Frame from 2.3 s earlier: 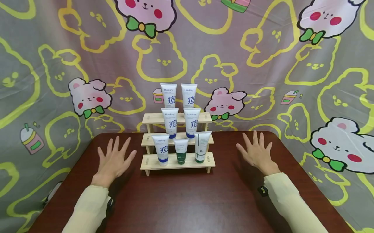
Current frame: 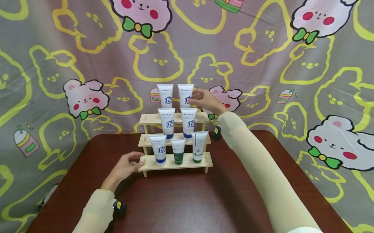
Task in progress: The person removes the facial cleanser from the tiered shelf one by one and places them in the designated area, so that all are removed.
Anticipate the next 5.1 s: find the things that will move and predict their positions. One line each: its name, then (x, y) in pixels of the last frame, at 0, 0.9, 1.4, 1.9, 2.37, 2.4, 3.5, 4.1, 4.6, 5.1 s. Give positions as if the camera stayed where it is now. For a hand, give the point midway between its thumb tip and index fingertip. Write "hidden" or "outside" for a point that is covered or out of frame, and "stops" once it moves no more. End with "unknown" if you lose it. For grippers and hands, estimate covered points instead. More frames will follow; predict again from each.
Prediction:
white and blue facial cleanser tube: (185, 99) (189, 98) (198, 99) (208, 97) (216, 106) (217, 107) (222, 126) (222, 131) (221, 133) (224, 136)
right hand: (188, 97) (191, 98) (199, 97) (211, 93) (219, 102) (220, 102) (225, 122) (224, 127) (223, 129) (226, 131)

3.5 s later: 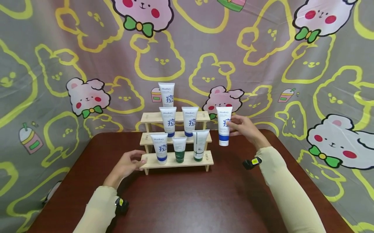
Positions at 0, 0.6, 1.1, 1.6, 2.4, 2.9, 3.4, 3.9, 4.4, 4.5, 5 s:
white and blue facial cleanser tube: (224, 126) (223, 131) (223, 133) (226, 136) (225, 142) (225, 145) (223, 148) (223, 149) stops
right hand: (226, 122) (226, 126) (225, 129) (228, 131) (228, 138) (227, 138) (225, 142) (225, 143) stops

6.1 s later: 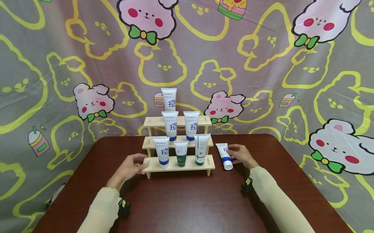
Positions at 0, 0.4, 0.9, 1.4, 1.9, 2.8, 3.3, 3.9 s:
right hand: (227, 150) (228, 149) (231, 143) (227, 130) (221, 119) (200, 100) (184, 95) (174, 93)

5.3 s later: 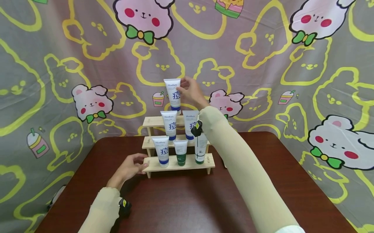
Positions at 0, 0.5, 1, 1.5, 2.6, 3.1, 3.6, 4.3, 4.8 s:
white and blue facial cleanser tube: (174, 95) (183, 90) (193, 86) (204, 87) (221, 103) (223, 108) (223, 111) (230, 119) (233, 124)
right hand: (177, 86) (187, 78) (197, 74) (209, 74) (225, 91) (228, 96) (228, 99) (234, 107) (237, 112)

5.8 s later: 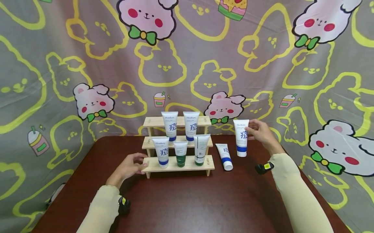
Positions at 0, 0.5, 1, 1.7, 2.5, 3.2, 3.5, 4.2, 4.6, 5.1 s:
white and blue facial cleanser tube: (241, 137) (241, 143) (241, 146) (241, 150) (241, 150) (241, 153) (241, 153) stops
right hand: (246, 126) (245, 131) (244, 135) (243, 139) (245, 139) (244, 141) (243, 141) (242, 144) stops

